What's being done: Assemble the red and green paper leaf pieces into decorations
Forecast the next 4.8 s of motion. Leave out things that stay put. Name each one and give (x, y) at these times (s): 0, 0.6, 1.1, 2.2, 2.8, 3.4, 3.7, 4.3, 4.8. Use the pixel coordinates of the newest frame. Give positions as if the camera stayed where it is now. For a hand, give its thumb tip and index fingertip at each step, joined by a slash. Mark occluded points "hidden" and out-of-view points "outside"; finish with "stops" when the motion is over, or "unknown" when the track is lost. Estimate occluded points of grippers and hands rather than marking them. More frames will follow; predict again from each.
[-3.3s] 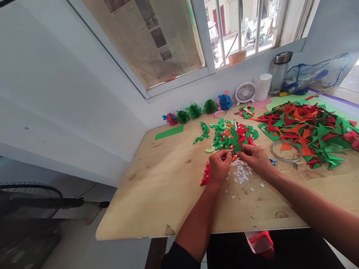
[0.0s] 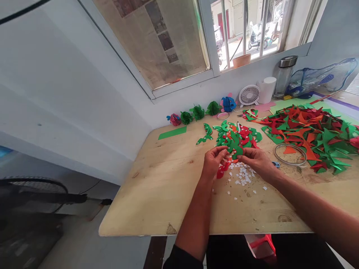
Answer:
green paper leaf piece with white adhesive squares: (237, 148) (232, 152) (230, 150) (223, 147) (219, 148) (222, 147) stops
left hand: (228, 151)/(228, 150) (230, 151)/(230, 150) (227, 151)/(227, 148) (219, 147)/(218, 146) (217, 147)/(217, 147) (219, 146)/(220, 147) stops

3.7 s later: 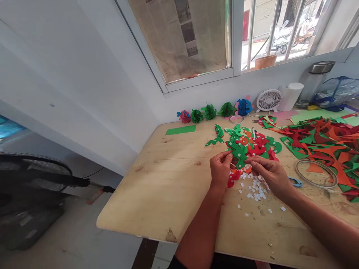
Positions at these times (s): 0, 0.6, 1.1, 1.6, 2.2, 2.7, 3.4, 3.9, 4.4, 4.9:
green paper leaf piece with white adhesive squares: (240, 155) (240, 155) (240, 156) (243, 158) (245, 160) (244, 158) (248, 164) stops
left hand: (234, 154)/(235, 153) (231, 154)/(233, 153) (233, 155)/(235, 154) (238, 158)/(240, 156) (239, 159)/(242, 157) (237, 158)/(239, 156) (243, 160)/(245, 158) (244, 160)/(247, 159) (245, 161)/(247, 161) (247, 163)/(247, 163)
right hand: (250, 162)/(244, 165) (254, 160)/(248, 163) (250, 163)/(245, 163) (250, 163)/(248, 159) (248, 164)/(248, 162) (250, 160)/(252, 161) (249, 163)/(253, 169) (248, 164)/(252, 169) (249, 164)/(254, 171) (249, 165)/(255, 172)

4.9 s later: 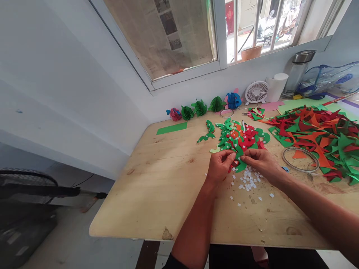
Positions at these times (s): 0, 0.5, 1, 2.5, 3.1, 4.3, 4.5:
green paper leaf piece with white adhesive squares: (240, 158) (240, 159) (239, 158) (239, 159) (242, 163) (244, 166) (243, 167)
left hand: (237, 155)/(238, 156) (238, 156)/(238, 156) (236, 156)/(238, 155) (236, 157)/(239, 157) (238, 159)/(242, 159) (241, 161)/(243, 162) (241, 158)/(240, 162)
right hand: (238, 158)/(246, 163) (238, 157)/(246, 164) (238, 158)/(244, 163) (240, 156)/(245, 161) (241, 153)/(243, 152) stops

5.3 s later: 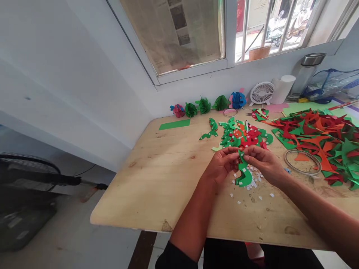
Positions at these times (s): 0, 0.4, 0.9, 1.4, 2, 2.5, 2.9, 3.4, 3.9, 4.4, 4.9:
green paper leaf piece with white adhesive squares: (244, 171) (247, 173) (248, 173) (248, 173) (247, 174) (249, 174) (250, 174) (253, 175) (253, 174) stops
left hand: (240, 155)/(240, 152) (240, 157)/(238, 154) (240, 158)/(238, 155) (240, 159)/(240, 155) (240, 159)/(240, 156) (241, 160)/(241, 156) (241, 160)/(241, 156) (241, 160)/(242, 155) (240, 156)/(240, 156) (241, 157)/(238, 155) (243, 155)/(240, 161)

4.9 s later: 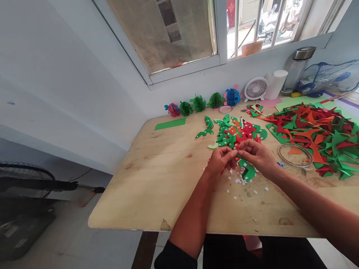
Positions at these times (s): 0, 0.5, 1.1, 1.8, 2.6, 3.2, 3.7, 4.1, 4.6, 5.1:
green paper leaf piece with white adhesive squares: (247, 167) (242, 163) (237, 157) (237, 153) (240, 158) (239, 155) (240, 153) (234, 145) stops
left hand: (238, 151)/(235, 157) (234, 149)/(231, 154) (230, 148)/(228, 153) (231, 146)/(229, 151) (235, 155)/(235, 148) (233, 150)/(231, 152) (239, 155)/(233, 155) (236, 151)/(233, 154) stops
right hand: (237, 152)/(240, 150) (237, 152)/(236, 152) (234, 157)/(234, 158) (234, 157)/(237, 158) (239, 159)/(238, 159) (239, 154)/(238, 155) (239, 151)/(238, 155) (236, 153)/(236, 149) stops

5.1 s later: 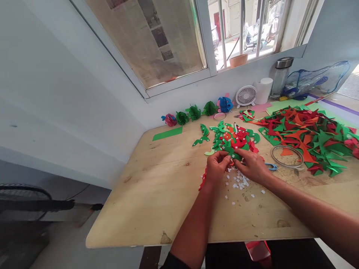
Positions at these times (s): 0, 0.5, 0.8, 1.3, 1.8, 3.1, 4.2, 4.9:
green paper leaf piece with white adhesive squares: (232, 151) (230, 151) (230, 151) (226, 151) (225, 150) (222, 151) (223, 150) (224, 148)
left hand: (232, 156)/(229, 158) (232, 157)/(230, 157) (233, 158)/(231, 158) (231, 155)/(228, 158) (227, 152)/(225, 155) (223, 152)/(219, 156) (229, 153)/(226, 155) (228, 152)/(227, 156)
right hand: (235, 160)/(232, 154) (235, 160)/(232, 157) (235, 161)/(234, 162) (232, 162)/(229, 156) (232, 160)/(233, 161) (229, 163)/(233, 169) (232, 157)/(234, 161) (233, 156)/(234, 160)

